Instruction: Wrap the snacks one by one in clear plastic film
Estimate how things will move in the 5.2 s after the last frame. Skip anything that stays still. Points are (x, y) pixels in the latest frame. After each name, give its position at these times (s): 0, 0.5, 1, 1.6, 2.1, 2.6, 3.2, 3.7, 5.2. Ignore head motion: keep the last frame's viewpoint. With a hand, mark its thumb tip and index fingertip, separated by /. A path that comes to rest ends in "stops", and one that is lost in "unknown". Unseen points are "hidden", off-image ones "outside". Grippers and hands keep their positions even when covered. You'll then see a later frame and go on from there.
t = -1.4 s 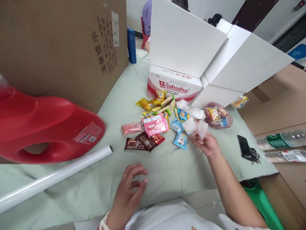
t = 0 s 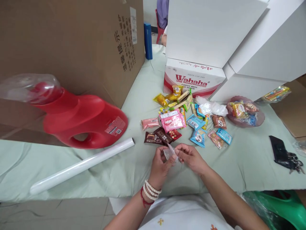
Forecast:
clear plastic film sheet: (171, 153) (174, 157) (176, 156) (175, 154) (181, 157) (184, 156) (183, 161) (174, 168) (172, 176)
left hand: (174, 153)/(167, 150) (161, 158)/(157, 156) (175, 155)/(173, 158) (166, 156)/(164, 158) (157, 160)/(153, 154) (168, 153)/(170, 159) (165, 148)/(162, 153) (163, 163)/(163, 164) (164, 154)/(165, 158)
right hand: (175, 150)/(175, 154) (185, 149)/(186, 152) (180, 159)/(180, 161) (193, 148)/(193, 151) (203, 148)/(203, 148) (202, 141)/(203, 141) (191, 147)/(191, 147) (177, 150)/(180, 157) (181, 175)/(173, 171)

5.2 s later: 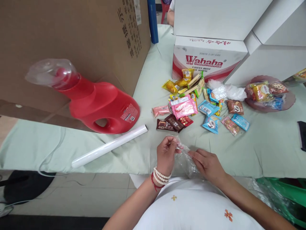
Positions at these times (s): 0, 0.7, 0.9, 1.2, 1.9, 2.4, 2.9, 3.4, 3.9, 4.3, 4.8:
clear plastic film sheet: (185, 158) (191, 155) (191, 160) (191, 157) (193, 159) (193, 160) (192, 152) (182, 147) (178, 153) (184, 140) (181, 147)
left hand: (176, 138)/(177, 142) (179, 144)/(182, 147) (183, 146)/(185, 148) (186, 151)/(189, 151) (186, 152)/(191, 152) (187, 145)/(184, 150) (180, 153)/(173, 156) (167, 143)/(160, 140) (178, 146)/(175, 154) (180, 144)/(179, 149) (161, 142)/(158, 149)
right hand: (193, 158)/(185, 154) (192, 141)/(192, 144) (186, 149)/(187, 147) (191, 140)/(189, 145) (185, 140)/(188, 144) (187, 144)/(188, 148) (205, 130)/(205, 136) (195, 136)/(198, 142) (189, 141)/(194, 146) (208, 133)/(202, 135) (202, 141)/(202, 143)

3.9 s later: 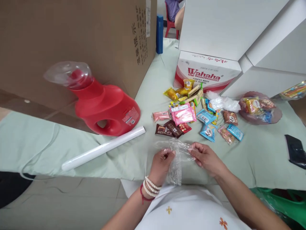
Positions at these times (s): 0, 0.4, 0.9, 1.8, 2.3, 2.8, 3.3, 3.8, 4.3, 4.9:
clear plastic film sheet: (177, 158) (184, 146) (181, 153) (186, 151) (183, 154) (183, 158) (191, 158) (190, 159) (185, 165) (194, 161)
light blue snack packet: (208, 132) (208, 132) (208, 132) (208, 132) (208, 132) (208, 132) (208, 132) (213, 130) (189, 151) (205, 151)
left hand: (177, 152)/(174, 160) (180, 149)/(178, 155) (161, 147)/(157, 154) (175, 146)/(172, 150) (161, 139)/(158, 145) (154, 150)/(150, 152) (171, 156)/(175, 144) (169, 178)/(175, 148) (158, 165)/(179, 146) (174, 153)/(173, 142)
right hand: (189, 148)/(192, 152) (207, 140)/(201, 142) (201, 148)/(201, 150) (193, 156)/(193, 162) (208, 153)/(210, 157) (212, 151)/(214, 156) (213, 163)/(214, 167) (216, 135)/(210, 128) (196, 145)/(196, 149) (214, 150)/(212, 152)

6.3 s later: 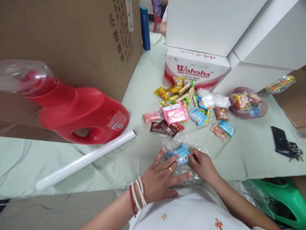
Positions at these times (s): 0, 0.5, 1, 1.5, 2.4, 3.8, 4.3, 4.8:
clear plastic film sheet: (181, 160) (176, 156) (182, 154) (176, 155) (181, 156) (164, 151) (171, 147) (171, 152)
light blue snack packet: (179, 155) (179, 156) (178, 156) (178, 156) (178, 156) (165, 152) (167, 147) (168, 150)
left hand: (180, 194)/(192, 173) (140, 181)/(148, 170) (166, 175)/(169, 165) (156, 170)/(158, 163) (157, 151)/(159, 151) (155, 148)/(155, 148) (154, 157)/(157, 154) (163, 150)/(166, 147)
right hand: (189, 154)/(190, 160) (193, 158)/(190, 158) (203, 171)/(198, 172) (193, 149)/(189, 151) (170, 136)/(168, 140) (167, 155)/(162, 153) (166, 170)/(160, 164) (182, 148)/(175, 148)

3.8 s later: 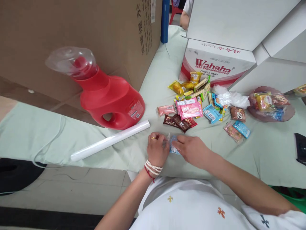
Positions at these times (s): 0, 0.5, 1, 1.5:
clear plastic film sheet: (174, 144) (182, 142) (181, 146) (180, 146)
left hand: (166, 141)/(166, 140) (167, 148)/(169, 146) (174, 143)/(177, 141) (179, 145)/(176, 143)
right hand: (178, 148)/(173, 146) (176, 162)/(170, 156) (192, 143)/(186, 143) (191, 146)/(191, 145)

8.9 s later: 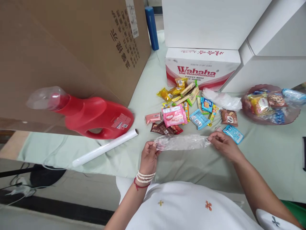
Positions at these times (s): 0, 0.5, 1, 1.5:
clear plastic film sheet: (182, 142) (187, 146) (180, 148) (184, 148)
left hand: (157, 143)/(156, 146) (165, 144)/(165, 146) (168, 145)/(170, 145) (180, 138)/(178, 141)
right hand: (208, 139)/(209, 141) (204, 139)/(201, 136) (180, 143)/(179, 146) (184, 145)/(183, 146)

